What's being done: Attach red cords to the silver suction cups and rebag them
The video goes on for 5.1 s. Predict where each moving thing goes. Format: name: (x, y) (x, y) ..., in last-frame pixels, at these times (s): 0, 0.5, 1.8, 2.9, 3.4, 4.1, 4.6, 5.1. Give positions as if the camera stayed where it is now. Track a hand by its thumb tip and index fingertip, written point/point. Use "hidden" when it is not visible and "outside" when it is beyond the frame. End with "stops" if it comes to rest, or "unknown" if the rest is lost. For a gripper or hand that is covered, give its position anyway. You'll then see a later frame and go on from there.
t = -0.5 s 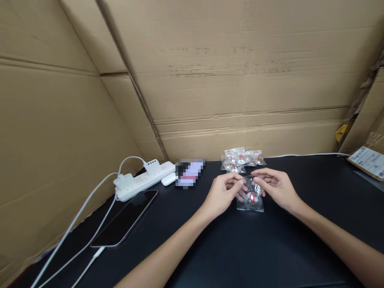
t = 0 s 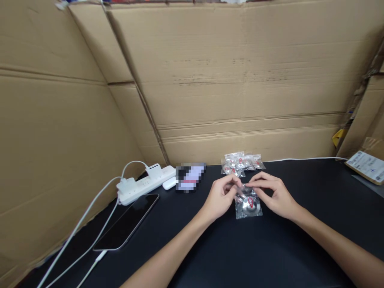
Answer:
clear bag with silver suction cup and red cord: (248, 203) (249, 208) (244, 210) (288, 161) stops
clear bag with silver suction cup and red cord: (255, 162) (255, 162) (255, 162) (255, 162) (255, 162) (259, 169) (237, 190) (243, 188)
left hand: (243, 186)/(243, 188) (244, 189)/(246, 184) (242, 194)/(236, 205) (245, 185)/(245, 191) (244, 182)/(246, 189) (241, 181)/(244, 191) (247, 192)/(246, 191) (248, 188)/(250, 185)
right hand: (254, 188)/(245, 187) (251, 184)/(248, 184) (255, 194)/(258, 198) (290, 160)/(292, 161) (287, 164)/(288, 163) (261, 176)/(260, 175) (248, 196)/(240, 192) (253, 185)/(251, 189)

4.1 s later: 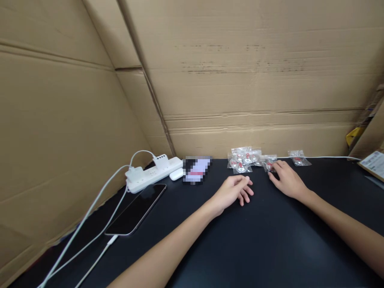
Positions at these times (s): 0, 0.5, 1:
clear bag with silver suction cup and red cord: (269, 164) (252, 184) (257, 182)
left hand: (251, 176)/(253, 186) (257, 187)/(255, 186) (259, 183)/(261, 179)
right hand: (269, 172)/(268, 170) (258, 190)/(250, 186) (263, 180)/(260, 184)

